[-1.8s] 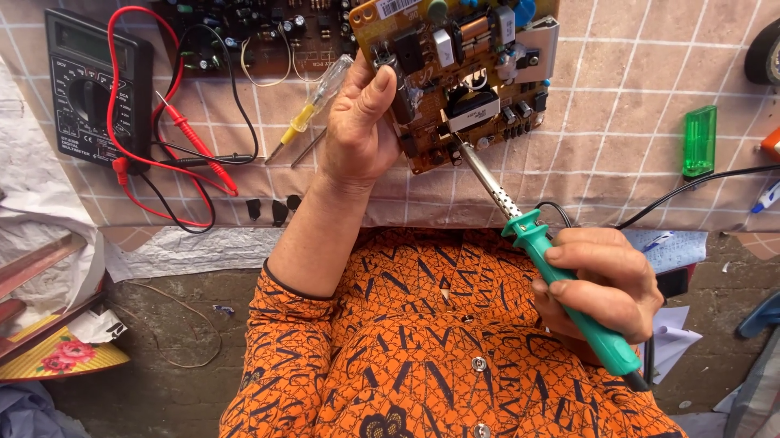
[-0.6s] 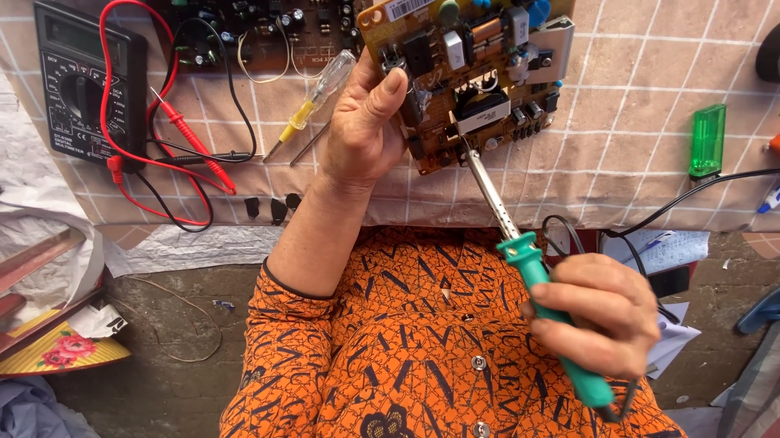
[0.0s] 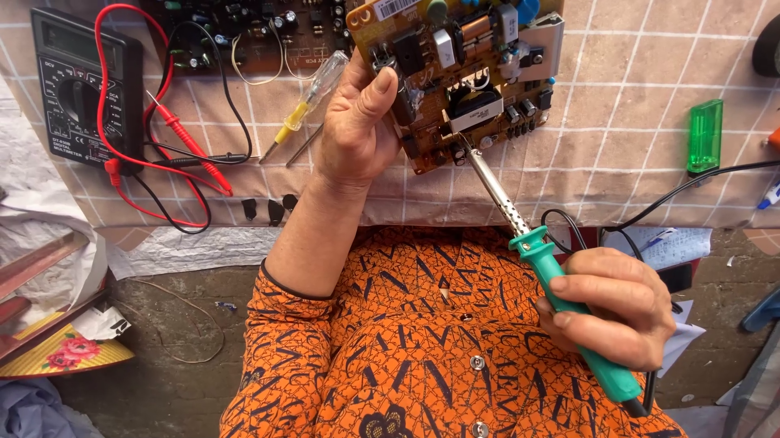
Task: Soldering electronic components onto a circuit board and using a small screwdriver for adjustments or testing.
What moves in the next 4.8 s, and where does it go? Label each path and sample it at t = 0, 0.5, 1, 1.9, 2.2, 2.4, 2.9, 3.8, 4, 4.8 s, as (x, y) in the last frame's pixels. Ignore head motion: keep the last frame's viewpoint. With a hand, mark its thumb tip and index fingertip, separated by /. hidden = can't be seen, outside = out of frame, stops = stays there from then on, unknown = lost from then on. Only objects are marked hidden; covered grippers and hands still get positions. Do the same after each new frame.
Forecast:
yellow-brown power supply circuit board: (457, 75) (458, 75) (456, 77) (457, 76) (460, 78) (458, 78) (434, 62) stops
green-handled soldering iron: (544, 262) (545, 263) (543, 258) (525, 247) (544, 252) (534, 250) (529, 222) (568, 237) (561, 229) (570, 216)
left hand: (389, 75)/(397, 26) (389, 76)/(393, 23) (387, 75)/(395, 23) (393, 87)/(400, 26) (396, 77)/(382, 15) (393, 79)/(384, 20) (361, 50)/(361, 8) (364, 64)/(348, 19) (362, 63)/(348, 16) (364, 69)/(353, 21)
right hand: (543, 307)/(565, 319) (545, 306)/(569, 319) (539, 304)/(564, 312) (519, 297)/(523, 285) (539, 304)/(567, 299) (530, 285)/(580, 308) (532, 267)/(583, 216) (627, 318)/(656, 302) (609, 312)/(640, 297) (622, 290)/(665, 261)

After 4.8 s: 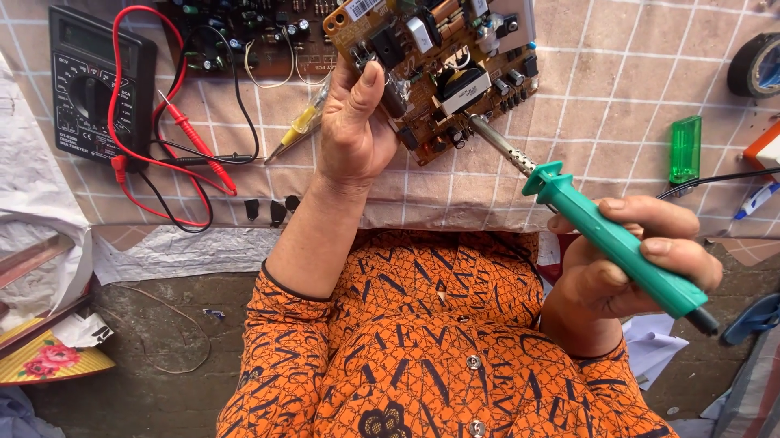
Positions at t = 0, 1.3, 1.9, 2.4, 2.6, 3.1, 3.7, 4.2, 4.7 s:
yellow-brown power supply circuit board: (436, 63) (436, 63) (438, 61) (443, 54) (445, 54) (438, 58) (441, 53) (464, 48) (496, 105)
green-handled soldering iron: (570, 207) (603, 215) (642, 230) (645, 213) (645, 208) (627, 206) (638, 203) (728, 298) (694, 349)
left hand: (375, 71)/(366, 27) (375, 67)/(369, 21) (371, 68)/(371, 24) (371, 63)/(365, 16) (370, 65)/(367, 20) (370, 65)/(367, 20) (370, 62)/(365, 14) (380, 52)/(390, 6) (443, 70)/outside
right hand: (619, 272)/(657, 247) (652, 288)/(691, 274) (717, 321)/(732, 287) (680, 290)/(710, 272) (676, 293)/(706, 275) (671, 291)/(708, 275) (645, 289)/(681, 270) (664, 331)/(671, 325) (657, 369)/(673, 363)

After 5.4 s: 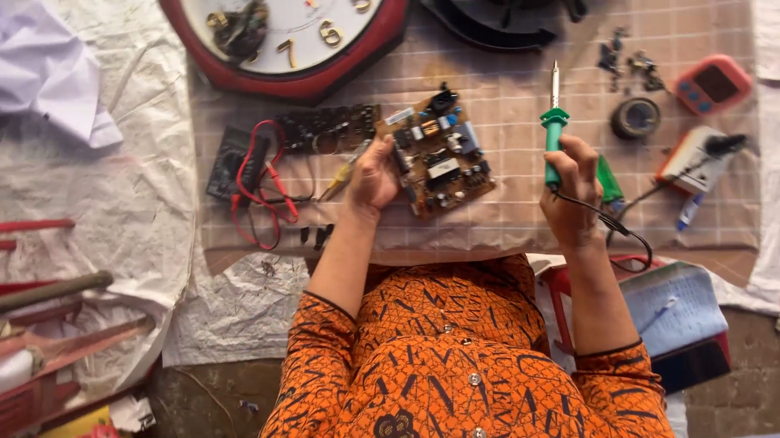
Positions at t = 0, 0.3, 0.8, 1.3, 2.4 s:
green-handled soldering iron: (553, 128) (540, 126) (544, 126) (541, 125) (575, 120)
right hand: (555, 165)/(550, 159) (531, 172)/(520, 156) (537, 164)/(520, 154) (537, 165)/(513, 158) (576, 170)/(560, 153)

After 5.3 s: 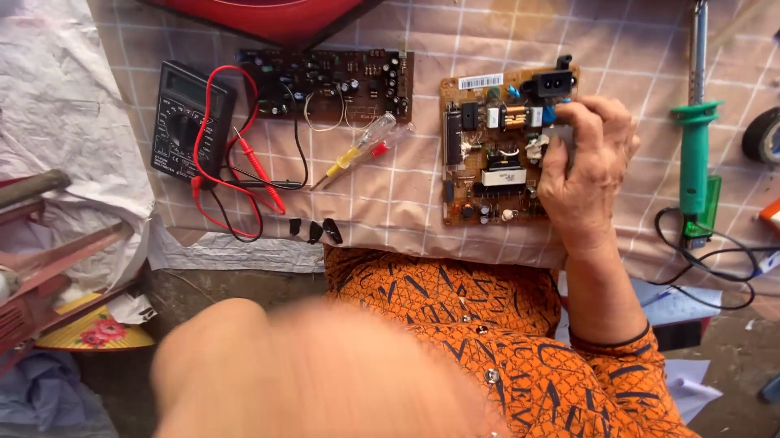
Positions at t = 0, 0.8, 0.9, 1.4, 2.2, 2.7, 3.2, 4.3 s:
red and clear handled screwdriver: (378, 150) (386, 155) (392, 159) (505, 221) (606, 170) hidden hidden hidden
yellow and clear tester screwdriver: (353, 152) (360, 141) (363, 140) (343, 149) stops
right hand: (557, 137)/(558, 111) (554, 145)/(551, 121) (555, 144)/(551, 121) (523, 241)/(512, 197) (614, 182)/(613, 178) (561, 195)/(567, 187) (589, 167)/(568, 169) (589, 176)/(580, 176)

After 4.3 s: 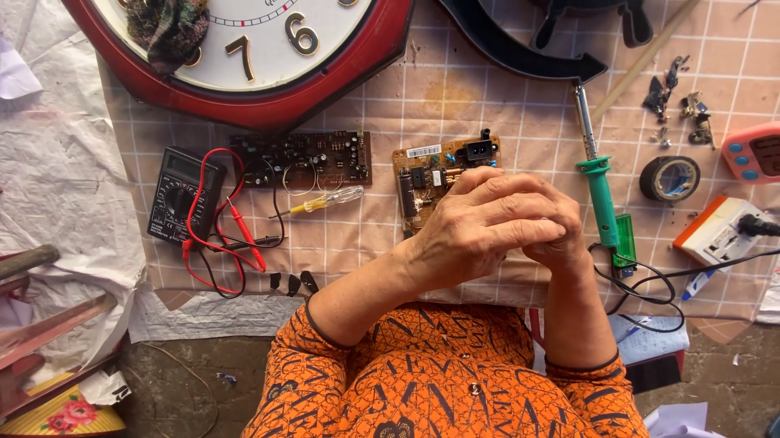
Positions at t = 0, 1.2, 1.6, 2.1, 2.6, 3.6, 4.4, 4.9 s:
red and clear handled screwdriver: hidden hidden hidden (578, 192) (536, 182) (579, 183) (589, 194) (562, 209)
left hand: (536, 233)/(564, 232) (548, 254)/(558, 233) (533, 244)/(560, 234) (414, 199)/(423, 179) (397, 230)/(376, 185) (388, 198)/(390, 163) (391, 199)/(396, 171) (392, 198)/(396, 173)
right hand: (514, 210)/(508, 210) (516, 225)/(498, 204) (521, 229)/(516, 210) (587, 184)/(580, 183) (534, 176)/(522, 168) (586, 185)/(577, 179) (626, 199)/(620, 187) (604, 230)/(584, 213)

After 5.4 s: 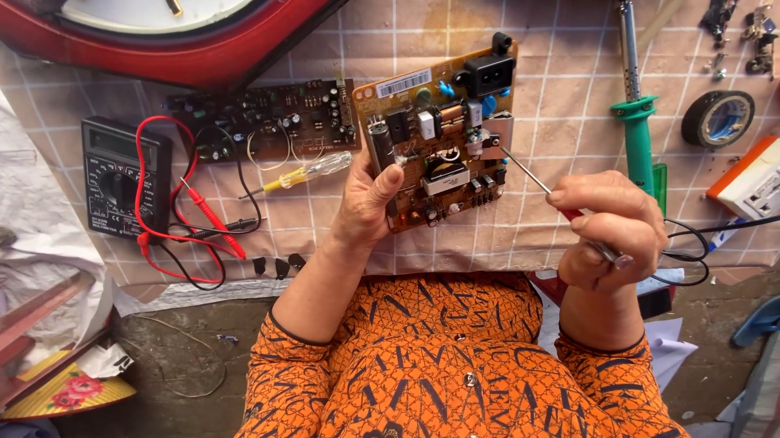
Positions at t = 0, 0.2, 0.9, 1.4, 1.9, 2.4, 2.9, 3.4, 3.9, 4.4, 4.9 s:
red and clear handled screwdriver: (567, 208) (555, 199) (569, 229) (539, 221) (534, 221) (543, 216) (548, 216) (557, 215) (560, 215) (576, 212) (565, 217)
left hand: (398, 167)/(402, 140) (401, 170)/(408, 133) (409, 184)/(419, 147) (408, 186)/(418, 149) (412, 189)/(423, 158) (413, 188)/(420, 158) (412, 188)/(421, 158) (410, 190)/(419, 153) (410, 189)/(417, 150) stops
right hand: (594, 248)/(585, 224) (578, 242)/(573, 216) (601, 277)/(606, 257) (549, 255)/(551, 251) (557, 245)/(551, 262) (541, 262)/(593, 247) (551, 258)/(555, 238) (553, 249)/(590, 228) (574, 249)/(561, 238) (581, 237)/(603, 208) (590, 257)/(598, 248)

